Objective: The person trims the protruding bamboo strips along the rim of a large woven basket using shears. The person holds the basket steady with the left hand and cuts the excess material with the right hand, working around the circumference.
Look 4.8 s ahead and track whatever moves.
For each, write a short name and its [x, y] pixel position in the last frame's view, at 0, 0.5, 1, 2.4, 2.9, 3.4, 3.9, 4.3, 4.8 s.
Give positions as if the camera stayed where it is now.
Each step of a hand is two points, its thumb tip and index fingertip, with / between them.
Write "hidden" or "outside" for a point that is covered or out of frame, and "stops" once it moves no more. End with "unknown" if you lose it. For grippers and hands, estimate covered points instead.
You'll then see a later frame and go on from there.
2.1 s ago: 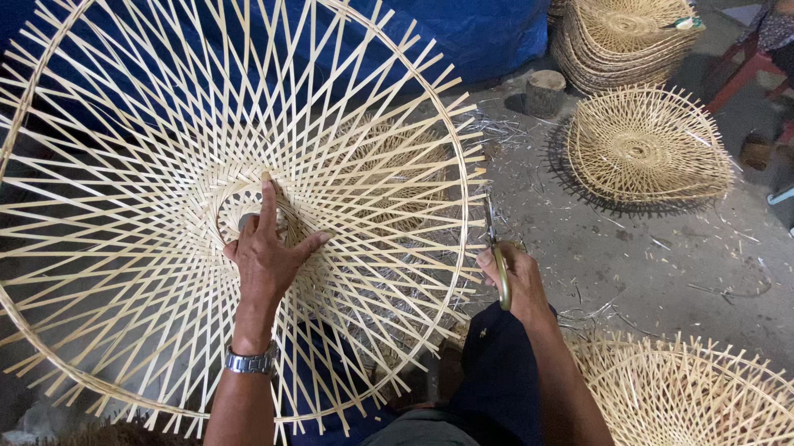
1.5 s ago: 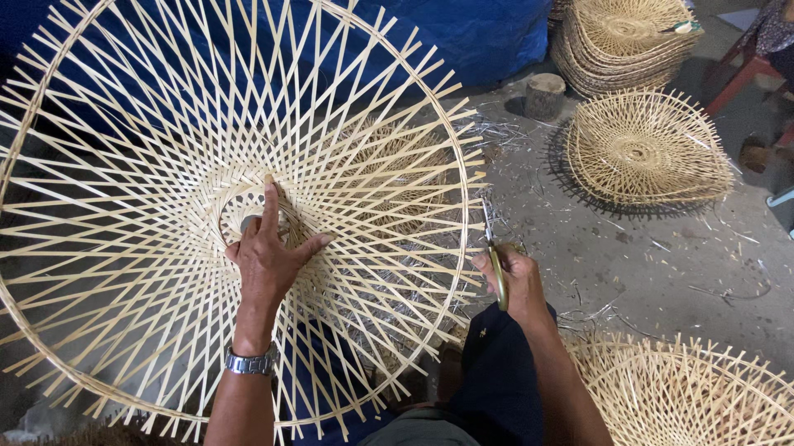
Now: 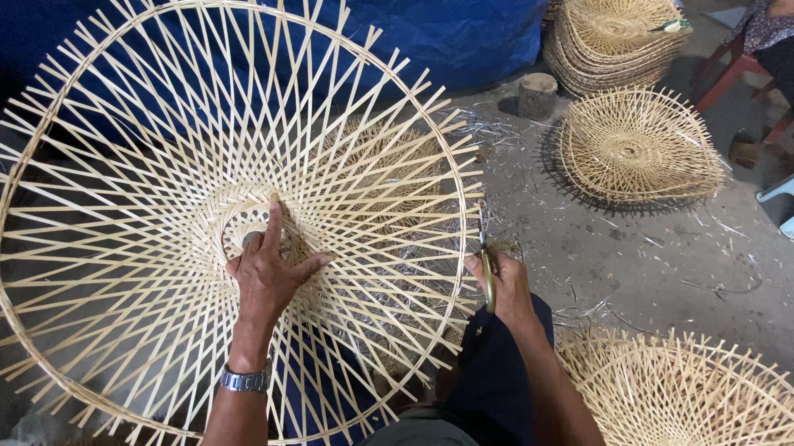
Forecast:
large woven bamboo basket: [249, 230] [251, 230] [253, 239] [214, 230] [242, 238] [242, 232] [240, 222] [234, 230] [241, 245]
brass-handled shears: [485, 258] [484, 267] [489, 277] [503, 304] [491, 307] [498, 298] [494, 291] [508, 298] [476, 267]
left hand: [331, 263]/[276, 201] [330, 263]/[279, 203] [330, 273]/[285, 213] [297, 251]/[235, 197] [322, 265]/[267, 209] [323, 258]/[269, 203] [321, 260]/[275, 197] [311, 254]/[254, 203] [315, 273]/[265, 219]
right hand: [471, 258]/[475, 267] [467, 269]/[474, 286] [488, 277]/[471, 292] [494, 324]/[516, 323] [472, 319]/[488, 306] [484, 321]/[499, 301] [482, 319]/[513, 306] [496, 309]/[495, 300] [467, 275]/[465, 280]

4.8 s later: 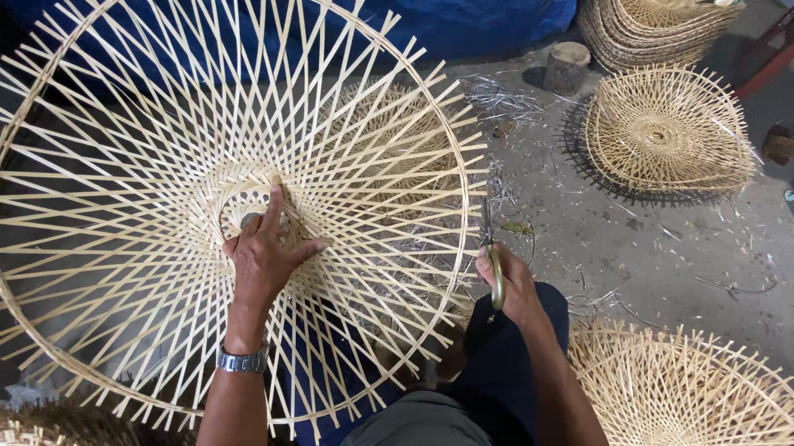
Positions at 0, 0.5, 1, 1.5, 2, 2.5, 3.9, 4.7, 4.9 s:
large woven bamboo basket: [251, 212] [256, 215] [258, 218] [263, 219] [266, 221] [266, 222] [277, 202] [276, 210] [276, 211]
left hand: [325, 246]/[276, 186] [331, 253]/[286, 192] [329, 262]/[289, 201] [331, 266]/[299, 202] [331, 270]/[299, 205] [331, 271]/[300, 206] [348, 240]/[312, 180] [346, 252]/[315, 196] [343, 254]/[314, 197]
right hand: [480, 259]/[478, 263] [478, 256]/[481, 258] [476, 266]/[475, 281] [481, 266]/[485, 273] [478, 263]/[483, 268] [479, 266]/[482, 281] [489, 263]/[493, 285] [484, 257]/[489, 271] [483, 259]/[489, 271]

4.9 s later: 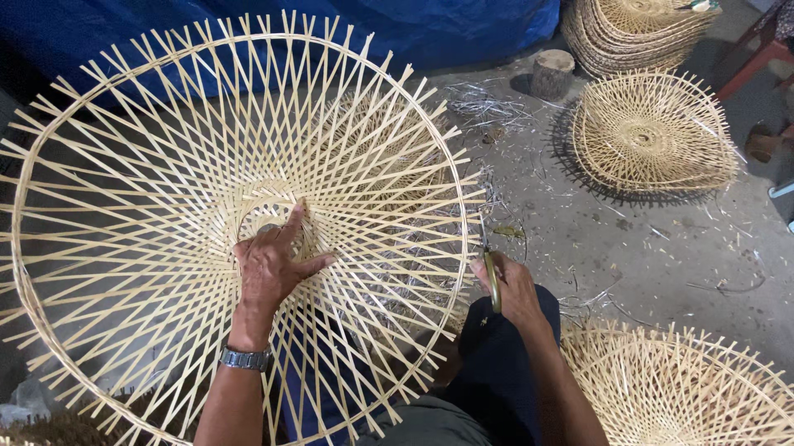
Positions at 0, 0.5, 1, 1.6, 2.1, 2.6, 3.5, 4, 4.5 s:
brass-handled shears: [488, 258] [489, 256] [490, 254] [487, 258] [482, 264] [482, 266] [485, 254] [494, 260] [502, 239]
left hand: [336, 263]/[305, 208] [336, 261]/[303, 204] [331, 265]/[302, 207] [325, 268]/[300, 215] [322, 272]/[298, 214] [320, 268]/[293, 212] [325, 275]/[304, 218] [325, 275]/[304, 217] [334, 264]/[317, 205]
right hand: [475, 262]/[483, 274] [476, 262]/[482, 280] [478, 259]/[484, 264] [474, 263]/[487, 284] [470, 267]/[479, 286] [469, 273]/[477, 287] [473, 257]/[480, 266] [481, 264]/[483, 270] [487, 238]/[492, 246]

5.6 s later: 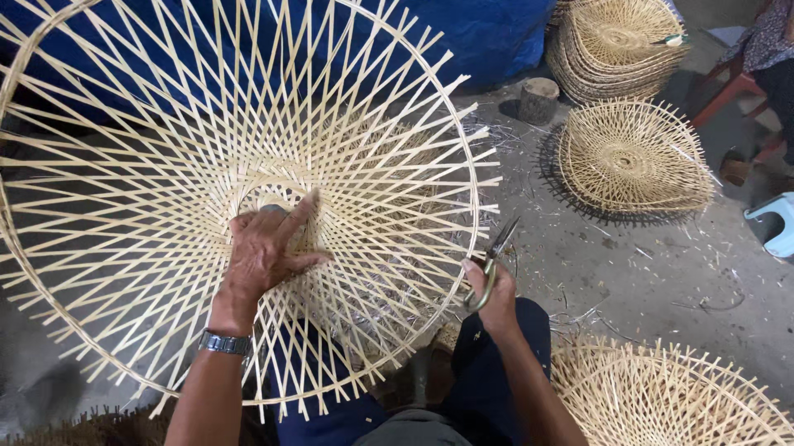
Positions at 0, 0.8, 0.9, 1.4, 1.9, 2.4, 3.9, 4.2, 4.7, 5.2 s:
large woven bamboo basket: [269, 204] [262, 213] [262, 213] [260, 214] [257, 213] [260, 215] [258, 216] [264, 217] [262, 218] [257, 220]
brass-handled shears: [490, 260] [481, 276] [480, 276] [477, 266] [485, 265] [483, 259] [486, 257] [484, 253] [486, 253] [484, 275]
left hand: [330, 264]/[316, 197] [344, 246]/[299, 193] [345, 248]/[302, 191] [342, 251]/[299, 194] [339, 251]/[299, 194] [343, 254]/[305, 198] [334, 264]/[307, 204] stops
right hand: [468, 265]/[467, 270] [468, 274]/[474, 273] [467, 271]/[472, 274] [465, 265]/[469, 281] [472, 266]/[473, 274] [470, 258]/[473, 267] [474, 261]/[479, 263] [470, 254]/[477, 260] [473, 258]/[477, 276] [491, 274]/[467, 292]

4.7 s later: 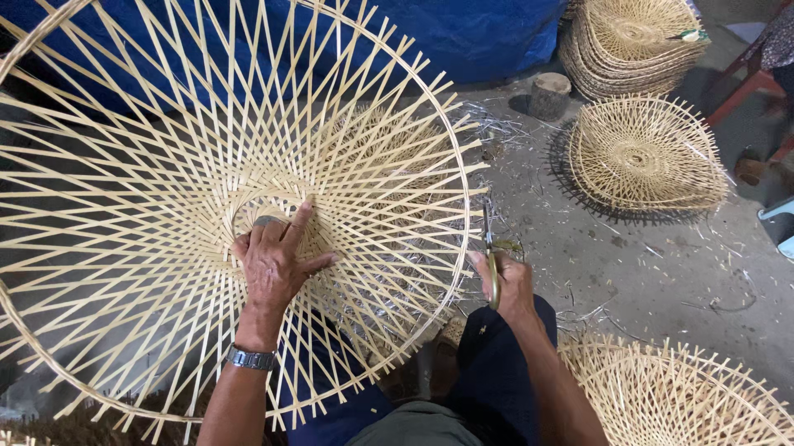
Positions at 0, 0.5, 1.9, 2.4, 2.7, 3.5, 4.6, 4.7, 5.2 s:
large woven bamboo basket: [264, 216] [259, 217] [257, 226] [266, 229] stops
brass-handled shears: [490, 253] [488, 275] [482, 280] [533, 222] [522, 215] [527, 221] [529, 219] [529, 219] [527, 225]
left hand: [338, 263]/[313, 204] [336, 265]/[310, 206] [334, 267]/[304, 212] [341, 273]/[315, 219] stops
right hand: [477, 258]/[481, 275] [496, 274]/[471, 292] [475, 294]/[483, 302] [508, 232]/[504, 220] [490, 229]/[495, 220] [492, 232]/[501, 221] [497, 231]/[501, 222] stops

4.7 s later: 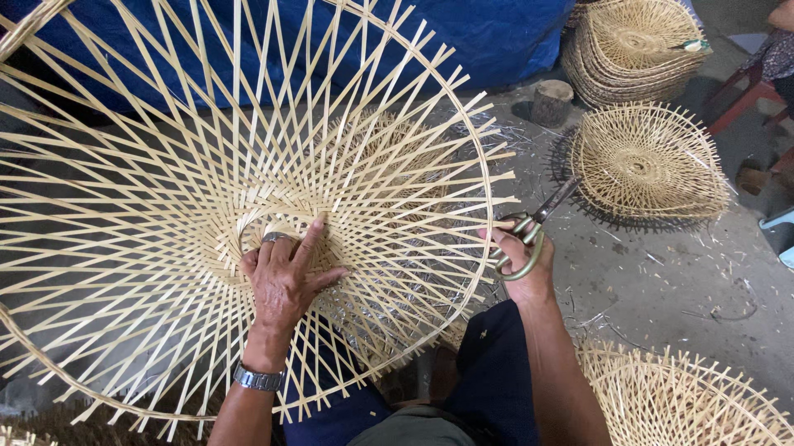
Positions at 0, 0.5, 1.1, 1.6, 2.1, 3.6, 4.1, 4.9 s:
large woven bamboo basket: [274, 230] [275, 231] [281, 230] [283, 230] [297, 229] [264, 217] [267, 219] [271, 224]
brass-handled shears: [533, 224] [531, 230] [534, 234] [521, 238] [485, 237] [499, 255] stops
left hand: [348, 277]/[322, 220] [348, 276]/[326, 222] [351, 275]/[329, 221] [354, 274]/[333, 219] [362, 274]/[346, 218] [339, 262]/[313, 205] [339, 266]/[317, 208] [337, 275]/[324, 217]
right hand: [499, 235]/[504, 228] [499, 237]/[502, 232] [503, 237]/[508, 228] [493, 232]/[507, 226] [481, 245]/[495, 238] [485, 261]/[488, 264] [483, 254]/[487, 263] [487, 254]/[490, 261]

